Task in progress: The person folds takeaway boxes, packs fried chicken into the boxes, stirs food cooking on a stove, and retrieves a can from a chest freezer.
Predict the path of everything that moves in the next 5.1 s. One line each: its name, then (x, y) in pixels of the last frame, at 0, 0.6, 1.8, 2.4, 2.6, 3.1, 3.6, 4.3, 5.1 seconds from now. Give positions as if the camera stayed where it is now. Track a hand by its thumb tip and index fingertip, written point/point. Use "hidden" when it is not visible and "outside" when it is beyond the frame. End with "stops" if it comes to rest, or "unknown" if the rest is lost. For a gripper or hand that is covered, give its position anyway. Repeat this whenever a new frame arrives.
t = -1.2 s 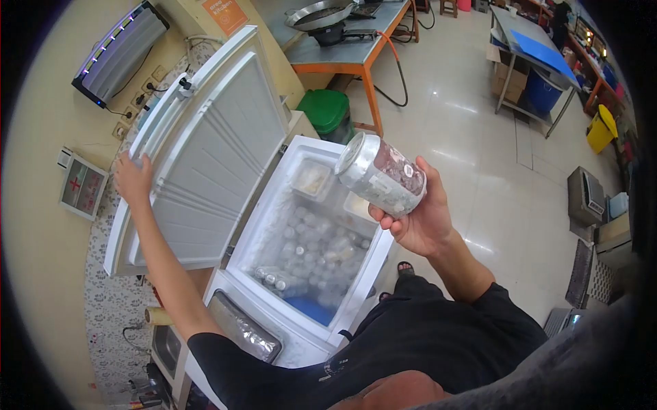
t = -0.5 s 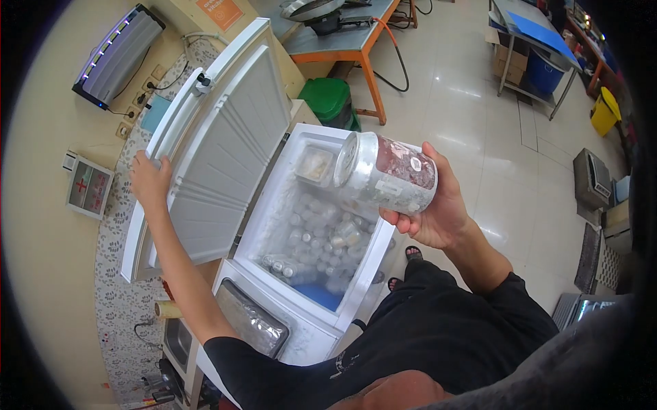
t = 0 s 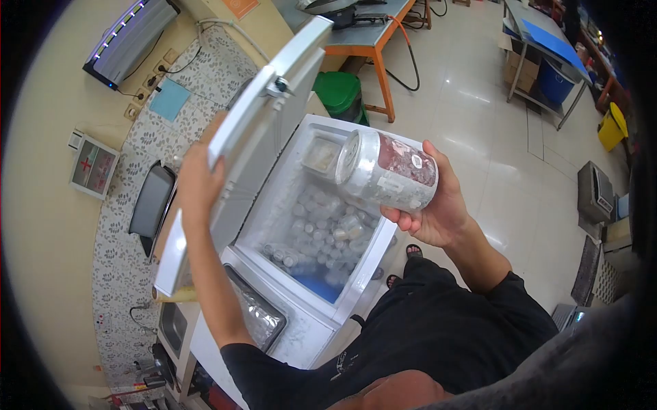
frosty drink can with red label: (387, 170) (389, 202) (492, 122) (520, 75) (518, 62) (507, 20) (507, 0) outside outside
white chest freezer lid: (244, 154) (313, 202) (325, 192) (325, 192) (325, 192) (325, 192) (325, 192) hidden hidden
left hand: (221, 158)/(209, 146) (388, 245)/(377, 222) (490, 128)/(473, 119) (519, 73)/(506, 76) (517, 57)/(508, 63) (501, 16)/(501, 23) outside/(501, 0) outside outside
right hand: (431, 140)/(374, 165) (435, 170)/(378, 206) (498, 138)/(501, 112) (527, 84)/(528, 72) (524, 70)/(525, 61) (511, 23)/(512, 17) (516, 5)/outside outside outside

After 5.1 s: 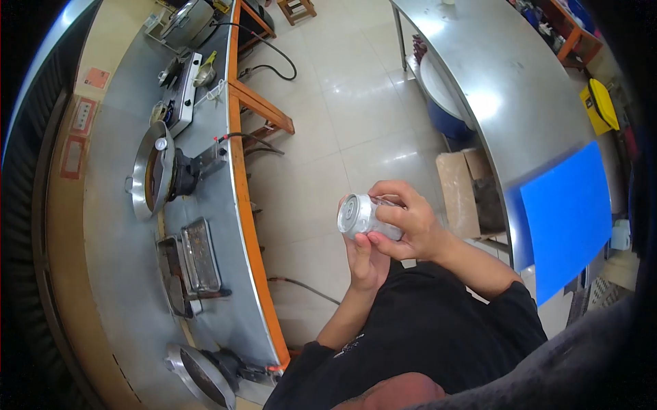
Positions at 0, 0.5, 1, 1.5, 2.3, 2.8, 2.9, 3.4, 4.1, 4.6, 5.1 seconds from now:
frosty drink can with red label: (370, 218) (281, 66) outside outside outside outside outside outside outside outside outside
left hand: (351, 235)/(360, 200) (258, 74)/(273, 60) outside outside outside outside outside outside outside outside outside
right hand: (373, 235)/(376, 213) (300, 50)/(306, 44) outside outside outside outside outside outside outside outside outside

